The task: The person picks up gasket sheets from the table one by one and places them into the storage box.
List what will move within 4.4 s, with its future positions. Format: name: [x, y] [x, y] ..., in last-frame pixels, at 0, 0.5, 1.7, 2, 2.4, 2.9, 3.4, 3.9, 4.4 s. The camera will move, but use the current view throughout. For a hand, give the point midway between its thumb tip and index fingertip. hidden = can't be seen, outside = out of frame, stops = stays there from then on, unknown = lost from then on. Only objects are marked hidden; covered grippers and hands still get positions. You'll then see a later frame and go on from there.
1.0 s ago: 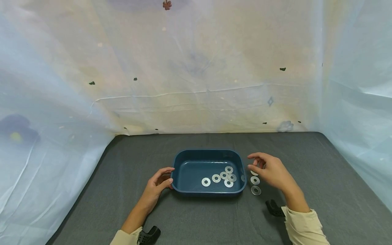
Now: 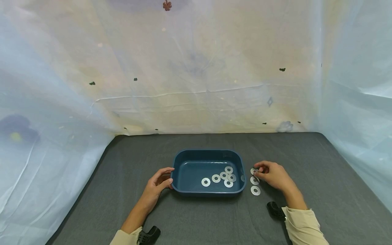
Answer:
silver ring gasket: [255, 171] [256, 171] [262, 171] [262, 171] [262, 172] [262, 172] [261, 168] [261, 166] [261, 164]
right hand: [253, 172] [255, 172] [260, 173] [259, 173] [260, 174] [260, 175] [259, 170] [259, 168] [258, 166]

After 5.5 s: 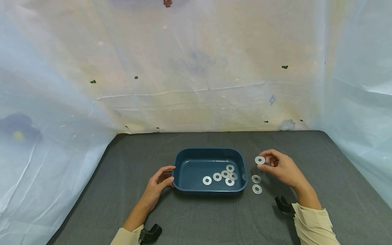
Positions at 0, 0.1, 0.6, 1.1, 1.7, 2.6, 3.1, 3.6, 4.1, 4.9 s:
silver ring gasket: [260, 160] [260, 160] [259, 159] [246, 160] [232, 159] [219, 165] stops
right hand: [258, 162] [258, 162] [256, 161] [243, 163] [230, 161] [229, 161] [244, 168] [253, 180] [255, 190] [254, 189]

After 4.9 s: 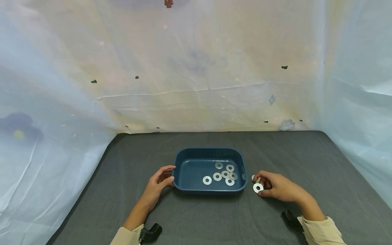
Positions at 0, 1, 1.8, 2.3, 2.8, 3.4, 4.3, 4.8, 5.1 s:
silver ring gasket: [258, 188] [259, 189] [259, 185] [261, 181] [261, 179] [262, 178] [258, 172] [252, 169] [249, 167]
right hand: [254, 189] [255, 191] [257, 187] [258, 184] [258, 183] [258, 182] [255, 175] [249, 172] [245, 171]

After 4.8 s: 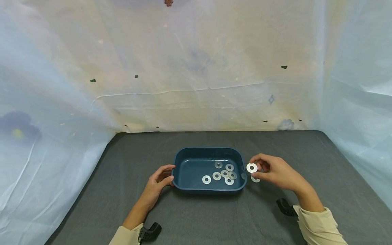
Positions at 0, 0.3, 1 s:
silver ring gasket: [252, 168] [249, 167] [240, 166]
right hand: [249, 172] [245, 171] [237, 170]

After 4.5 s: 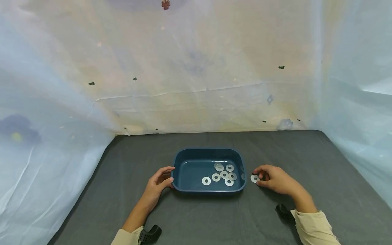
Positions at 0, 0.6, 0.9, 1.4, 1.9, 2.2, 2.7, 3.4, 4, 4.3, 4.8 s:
silver ring gasket: [255, 178] [257, 179] [257, 179] [257, 179] [256, 179] [256, 178] [256, 175] [257, 172] [258, 168] stops
right hand: [253, 180] [255, 182] [253, 181] [252, 180] [252, 180] [252, 180] [253, 177] [254, 174] [255, 171] stops

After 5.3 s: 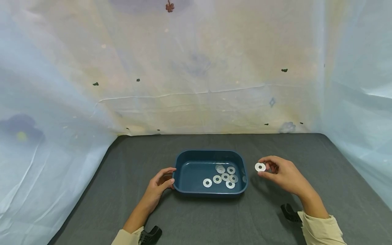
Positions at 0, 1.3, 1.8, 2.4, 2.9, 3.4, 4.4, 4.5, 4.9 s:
silver ring gasket: [260, 167] [254, 168] [247, 171] [240, 174] [236, 175] [233, 176] [234, 181] stops
right hand: [257, 170] [250, 171] [243, 174] [236, 176] [232, 178] [229, 178] [237, 173] [239, 172] [243, 170]

